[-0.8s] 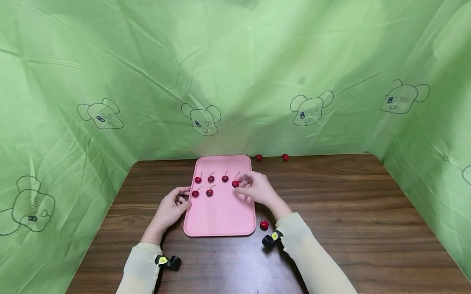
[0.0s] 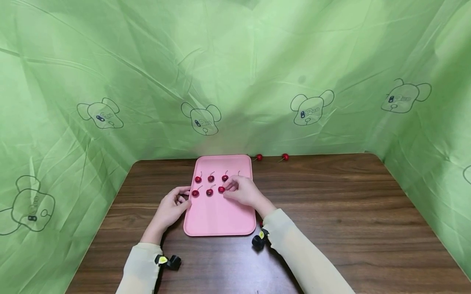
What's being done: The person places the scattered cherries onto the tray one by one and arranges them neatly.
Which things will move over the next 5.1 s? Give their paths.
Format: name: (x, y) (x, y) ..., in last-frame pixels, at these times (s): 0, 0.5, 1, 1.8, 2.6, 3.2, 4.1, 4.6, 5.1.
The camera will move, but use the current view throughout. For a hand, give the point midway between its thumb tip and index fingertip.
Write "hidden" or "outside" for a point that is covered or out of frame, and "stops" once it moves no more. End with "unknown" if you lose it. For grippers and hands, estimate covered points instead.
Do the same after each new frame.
right hand: (222, 193) (220, 189) (218, 192) (223, 193) (260, 208) (264, 220) (263, 225) stops

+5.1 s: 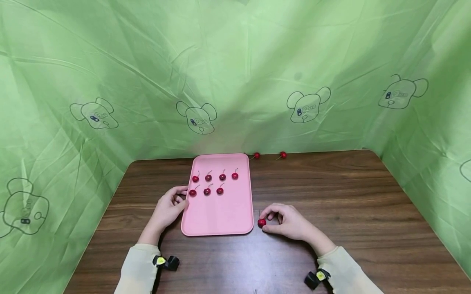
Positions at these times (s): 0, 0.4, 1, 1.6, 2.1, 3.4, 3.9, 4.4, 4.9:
red cherry: (262, 222) (262, 218) (251, 192) (239, 182) (237, 187) (235, 190) stops
right hand: (261, 226) (261, 221) (251, 195) (238, 184) (235, 189) (234, 191) (235, 190) (247, 180) (271, 164)

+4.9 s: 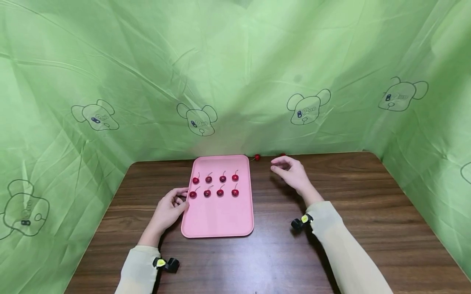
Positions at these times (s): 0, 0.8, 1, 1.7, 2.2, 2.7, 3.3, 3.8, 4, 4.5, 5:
red cherry: (283, 155) (283, 156) (284, 157) (285, 168) (282, 174) (278, 180) (275, 185) (277, 183) (276, 183) (257, 183) (217, 192)
right hand: (272, 166) (282, 157) (282, 159) (285, 167) (283, 175) (278, 181) (273, 187) (274, 185) (275, 184) (256, 185) (215, 194)

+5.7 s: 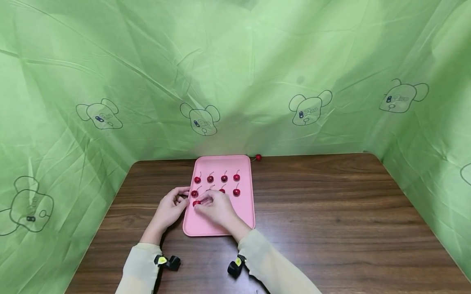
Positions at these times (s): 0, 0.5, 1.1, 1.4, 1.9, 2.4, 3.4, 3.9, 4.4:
right hand: (194, 206) (191, 212) (193, 212) (199, 207) (230, 178) (254, 158) (257, 160) (257, 163) (256, 165)

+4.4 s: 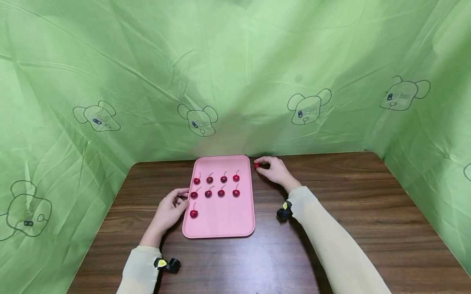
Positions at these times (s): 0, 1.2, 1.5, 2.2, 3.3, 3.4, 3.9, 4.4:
red cherry: (257, 165) (265, 169) (267, 170) (233, 186) (207, 213) stops
right hand: (255, 166) (264, 171) (266, 171) (232, 189) (204, 215) stops

